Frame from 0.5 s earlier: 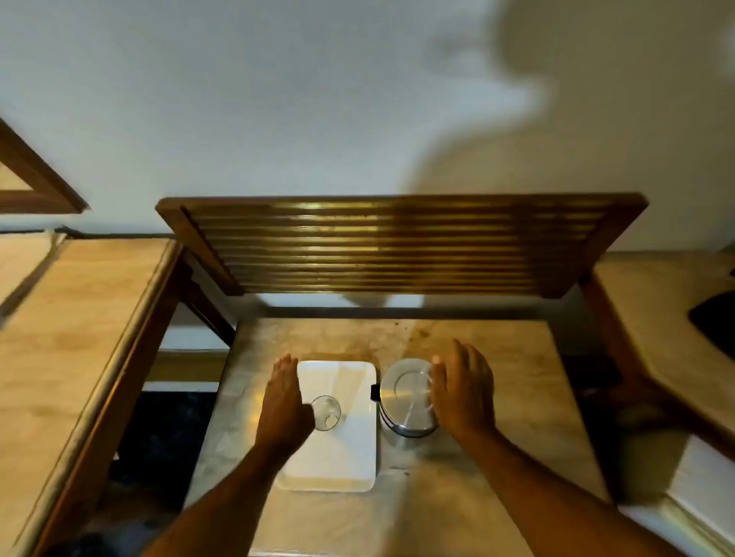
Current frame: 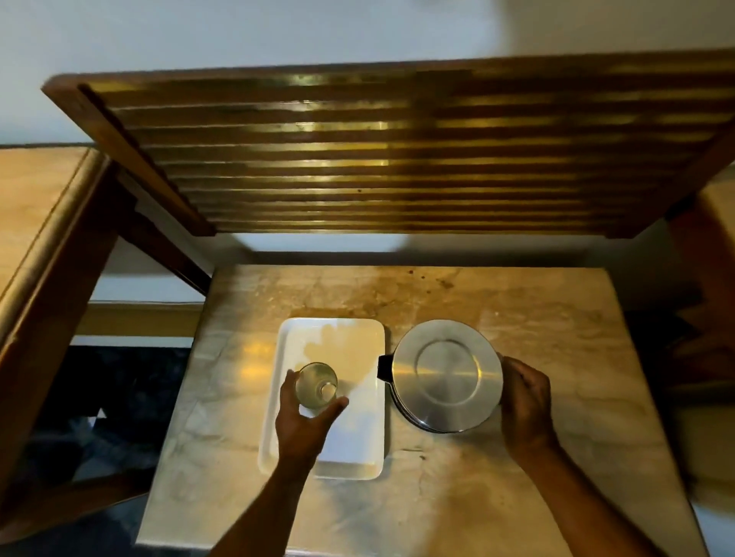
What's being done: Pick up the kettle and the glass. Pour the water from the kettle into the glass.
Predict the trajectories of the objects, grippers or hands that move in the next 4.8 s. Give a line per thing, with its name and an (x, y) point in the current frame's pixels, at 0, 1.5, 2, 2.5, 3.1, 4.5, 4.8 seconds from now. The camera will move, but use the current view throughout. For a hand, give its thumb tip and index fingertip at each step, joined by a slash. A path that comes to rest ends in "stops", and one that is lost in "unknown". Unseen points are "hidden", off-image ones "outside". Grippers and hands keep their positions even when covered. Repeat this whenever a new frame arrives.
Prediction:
clear drinking glass: (317, 387) (291, 321) hidden hidden hidden hidden hidden
left hand: (346, 402)/(300, 374) (329, 362)/(288, 301) (28, 316)/outside unknown

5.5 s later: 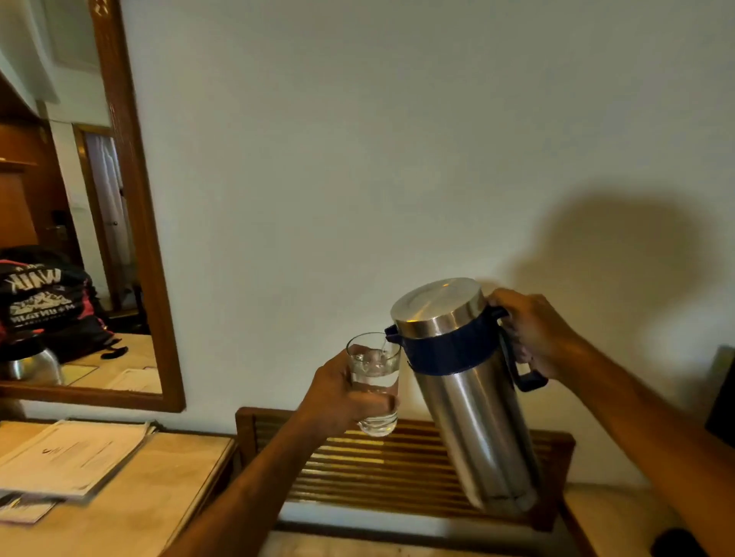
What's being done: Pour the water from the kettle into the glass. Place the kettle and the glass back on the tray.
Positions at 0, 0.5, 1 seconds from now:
stainless steel kettle with dark blue band: (469, 394) (435, 499) outside
clear drinking glass: (374, 384) (356, 500) outside
left hand: (396, 401)/(386, 371) (376, 528)/(363, 486) outside
right hand: (488, 301)/(493, 324) (479, 472)/(460, 474) outside

